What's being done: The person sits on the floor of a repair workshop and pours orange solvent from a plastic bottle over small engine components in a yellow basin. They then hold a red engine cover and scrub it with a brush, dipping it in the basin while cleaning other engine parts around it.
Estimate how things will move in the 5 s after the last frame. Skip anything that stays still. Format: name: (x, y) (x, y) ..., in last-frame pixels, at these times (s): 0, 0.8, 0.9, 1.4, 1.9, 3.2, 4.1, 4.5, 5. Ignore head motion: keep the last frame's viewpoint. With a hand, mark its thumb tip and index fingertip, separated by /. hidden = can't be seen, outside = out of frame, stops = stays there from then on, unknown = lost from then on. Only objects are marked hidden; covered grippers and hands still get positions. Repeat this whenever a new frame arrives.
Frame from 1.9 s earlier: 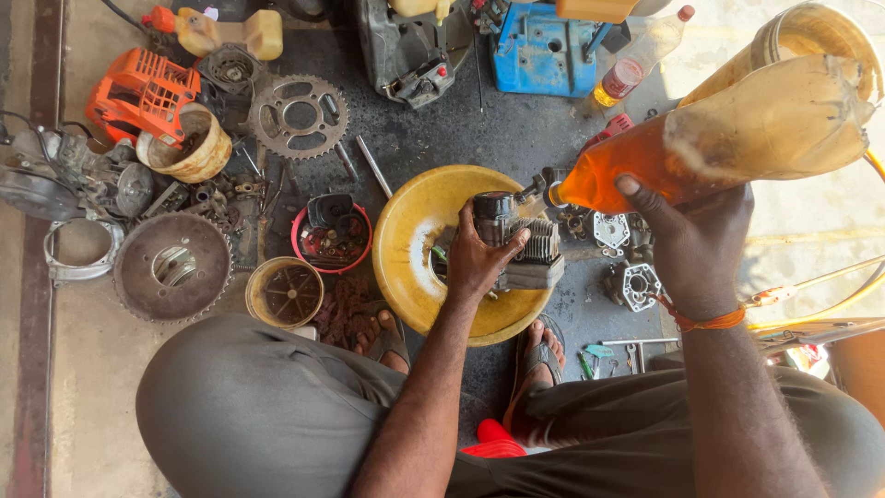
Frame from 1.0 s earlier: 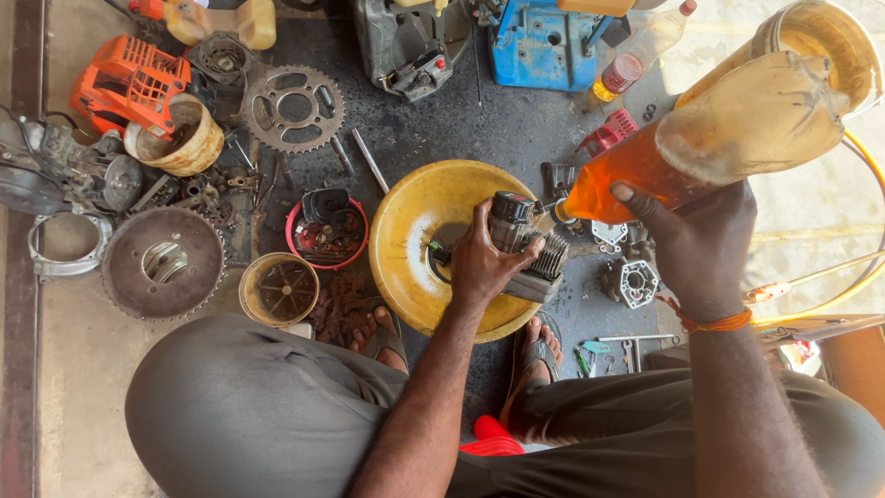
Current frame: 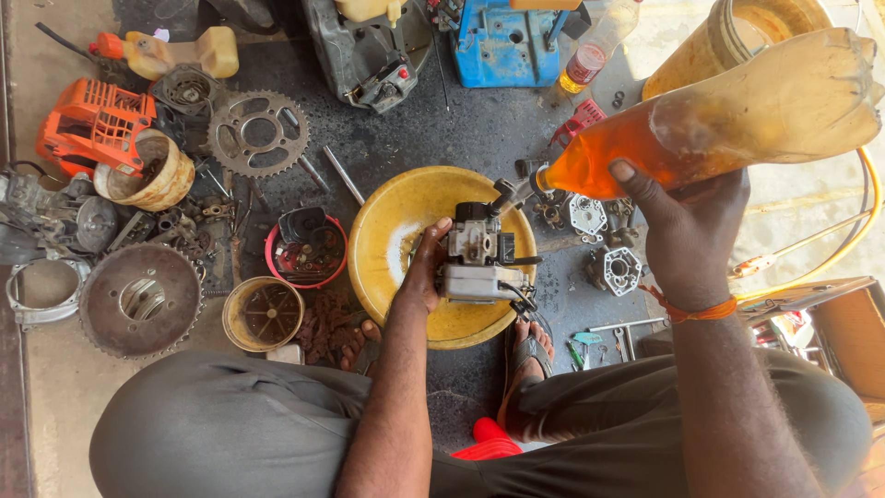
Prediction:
small grey metal engine with black pull starter: (478, 256) (463, 273) (461, 275) (443, 273) (450, 247) (454, 226) (442, 224) (456, 232) (457, 227)
large plastic bottle of orange solvent with blue cap: (712, 127) (697, 142) (699, 146) (676, 157) (672, 142) (675, 137) (676, 145) (658, 165) (648, 171)
left hand: (443, 223)/(464, 232) (448, 224)/(495, 236) (436, 225)/(493, 243) (414, 227)/(471, 228) (414, 223)/(449, 218) (412, 199)/(420, 197) (390, 203)/(415, 206) (418, 199)/(422, 200) (405, 209)/(421, 211)
right hand: (618, 166)/(672, 120) (633, 199)/(648, 127) (636, 209)/(646, 132) (606, 228)/(616, 157) (618, 181)/(629, 137) (603, 182)/(634, 136) (644, 159)/(641, 140) (573, 222)/(608, 157) (566, 224)/(600, 169)

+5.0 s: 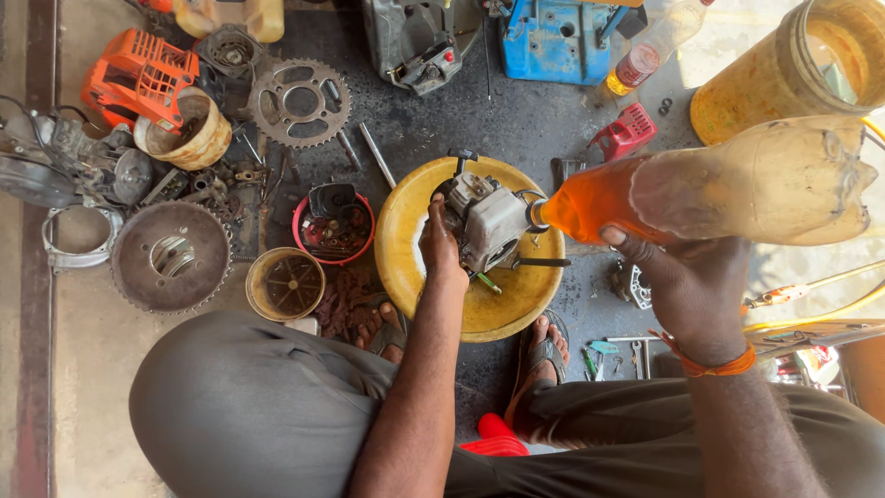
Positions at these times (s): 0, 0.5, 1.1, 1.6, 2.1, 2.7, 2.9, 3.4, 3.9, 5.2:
small grey metal engine with black pull starter: (484, 221) (494, 220) (454, 225) (477, 214) (478, 209) (504, 215) (511, 213) (529, 219) (507, 234) (454, 257)
large plastic bottle of orange solvent with blue cap: (705, 188) (705, 181) (633, 175) (708, 192) (673, 197) (679, 189) (675, 184) (689, 175) (750, 160) (723, 219)
left hand: (435, 197)/(449, 201) (457, 191)/(441, 196) (401, 193)/(452, 187) (441, 214)/(476, 202) (429, 207)/(469, 196) (462, 198)/(462, 210) (494, 195)/(451, 208) (564, 231)/(480, 186) (466, 193)/(508, 213) (388, 213)/(443, 199)
right hand: (609, 234)/(652, 180) (611, 227)/(657, 172) (595, 196)/(608, 158) (612, 230)/(651, 179) (587, 241)/(616, 191) (598, 231)/(644, 176) (613, 220)/(662, 166) (630, 210)/(674, 170) (710, 181)/(731, 136) (644, 268)/(681, 197)

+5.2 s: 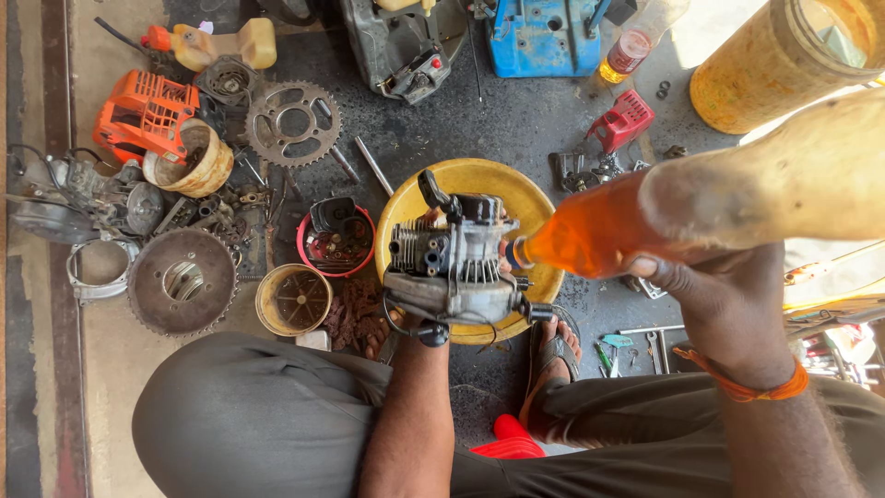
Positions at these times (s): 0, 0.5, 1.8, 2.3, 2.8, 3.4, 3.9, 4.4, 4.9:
small grey metal engine with black pull starter: (454, 260) (475, 202) (488, 214) (481, 202) (475, 168) (483, 160) (463, 163) (486, 164) (504, 200)
large plastic bottle of orange solvent with blue cap: (705, 201) (727, 160) (723, 152) (759, 153) (738, 164) (690, 175) (679, 175) (687, 164) (678, 175)
left hand: (384, 221)/(438, 203) (415, 203)/(462, 189) (422, 201)/(471, 186) (389, 185)/(461, 168) (416, 179)/(453, 163) (435, 181)/(463, 161) (414, 188)/(448, 166) (452, 182)/(421, 168) (489, 182)/(456, 178)
right hand: (629, 257)/(663, 182) (701, 172)/(696, 150) (688, 175)/(684, 144) (711, 180)/(734, 143) (663, 201)/(701, 151) (707, 165)/(671, 155) (741, 155)/(673, 154) (735, 153)/(674, 139) (612, 215)/(659, 162)

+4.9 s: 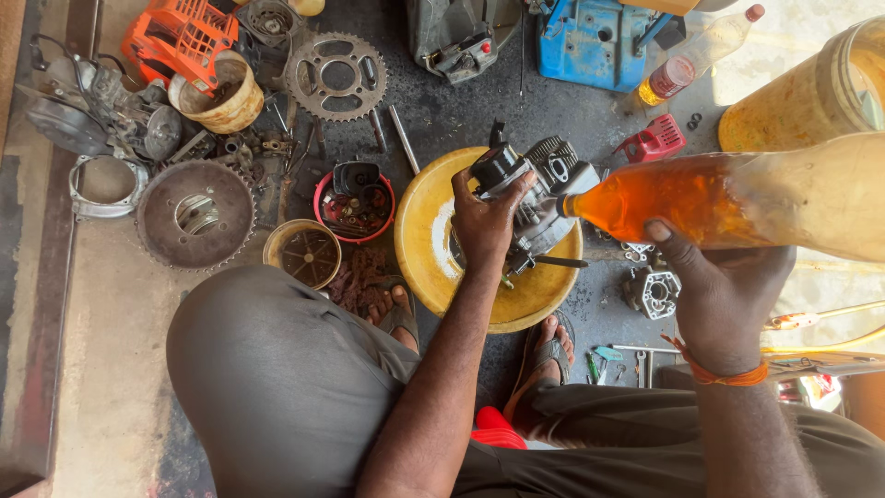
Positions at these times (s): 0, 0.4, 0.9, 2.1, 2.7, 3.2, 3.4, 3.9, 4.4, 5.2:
small grey metal engine with black pull starter: (536, 196) (535, 196) (547, 181) (508, 187) (515, 181) (533, 193) (542, 205) (541, 207) (535, 194) (550, 150)
large plastic bottle of orange solvent with blue cap: (733, 199) (724, 203) (740, 203) (745, 209) (788, 188) (792, 187) (801, 185) (812, 209) (804, 187) (753, 204)
left hand: (527, 175)/(491, 167) (541, 178)/(492, 162) (543, 181)/(496, 153) (468, 185)/(501, 184) (464, 162)/(512, 162) (494, 186)/(510, 180) (517, 191)/(520, 181) (533, 197)/(513, 169) (541, 200)/(522, 149) (553, 212)/(587, 122)
right hand: (658, 227)/(714, 184) (647, 237)/(704, 186) (643, 239)/(692, 195) (643, 247)/(688, 199) (772, 193)/(804, 166) (744, 207)/(829, 170) (750, 206)/(834, 173) (697, 230)/(778, 187) (760, 192)/(765, 175) (813, 198)/(735, 182)

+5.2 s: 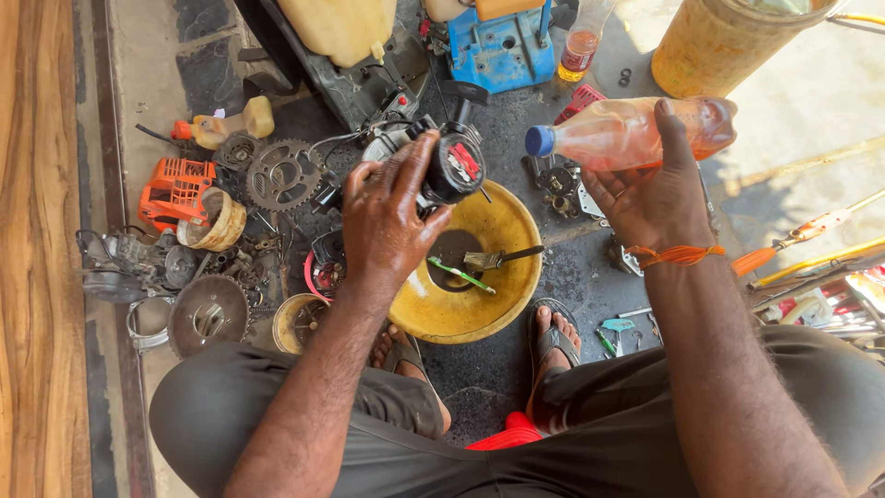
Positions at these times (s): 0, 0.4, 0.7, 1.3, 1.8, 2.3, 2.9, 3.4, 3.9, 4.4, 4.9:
small grey metal engine with black pull starter: (418, 163) (427, 212) (424, 227) (449, 227) (443, 230) (461, 243) (456, 268) (441, 236) (413, 286) (425, 246) (465, 229)
large plastic bottle of orange solvent with blue cap: (636, 134) (656, 108) (569, 137) (568, 119) (581, 127) (614, 109) (627, 113) (616, 114) (597, 101) (576, 116) (574, 118)
left hand: (454, 210)/(427, 132) (434, 201)/(396, 171) (418, 207)/(397, 197) (448, 219)/(419, 195) (482, 246)/(447, 193) (448, 251)/(435, 200) (406, 267)/(419, 220) (404, 221)/(432, 220) (379, 263)/(409, 249) (393, 223)/(425, 205) (416, 208)/(454, 201)
right hand: (669, 109)/(623, 120) (591, 140)/(611, 107) (507, 203)/(533, 142) (532, 171)/(559, 124) (530, 192)/(561, 139) (554, 171)/(589, 114) (590, 165)/(609, 118) (594, 152)/(619, 114) (555, 167)/(592, 120) (560, 171)/(605, 107) (559, 166)/(602, 103)

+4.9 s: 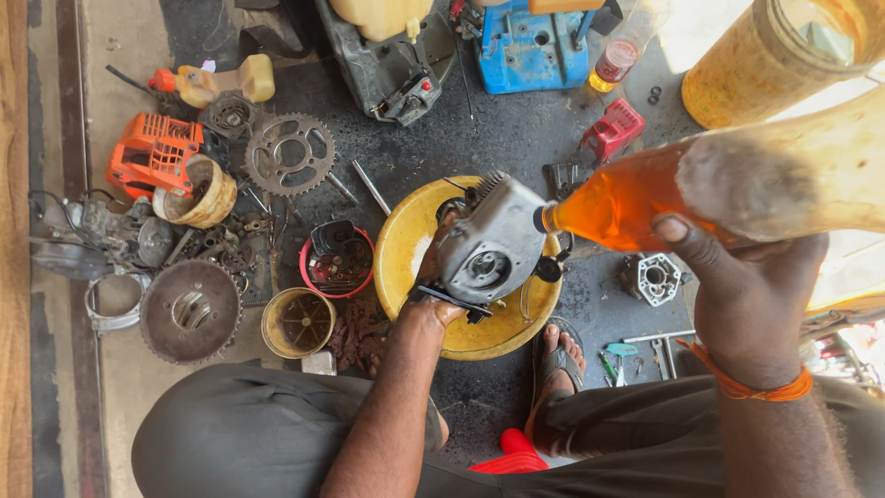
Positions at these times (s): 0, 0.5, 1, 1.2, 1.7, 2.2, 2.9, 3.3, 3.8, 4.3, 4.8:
small grey metal engine with black pull starter: (488, 243) (482, 212) (487, 216) (475, 218) (489, 225) (479, 233) (450, 235) (451, 253) (434, 217) (426, 214) (430, 244)
large plastic bottle of orange solvent with blue cap: (719, 187) (679, 210) (653, 225) (659, 203) (678, 195) (682, 180) (632, 338) (616, 316) (624, 317) stops
left hand: (438, 214)/(479, 212) (429, 205)/(473, 198) (435, 204)/(477, 198) (435, 206)/(454, 203) (479, 211)/(460, 196) (491, 223)/(458, 198) (473, 238)/(435, 194) (477, 260)/(447, 211) (455, 252)/(472, 185) (437, 242)/(450, 184) (444, 260)/(442, 214)
right hand: (660, 222)/(718, 159) (618, 241)/(658, 196) (575, 272)/(613, 209) (595, 231)/(633, 185) (627, 221)/(673, 173) (679, 181)/(662, 167) (605, 330)/(635, 330) (611, 310)/(626, 294) (587, 265)/(629, 240) (648, 296)/(659, 251) (608, 282)/(619, 226)

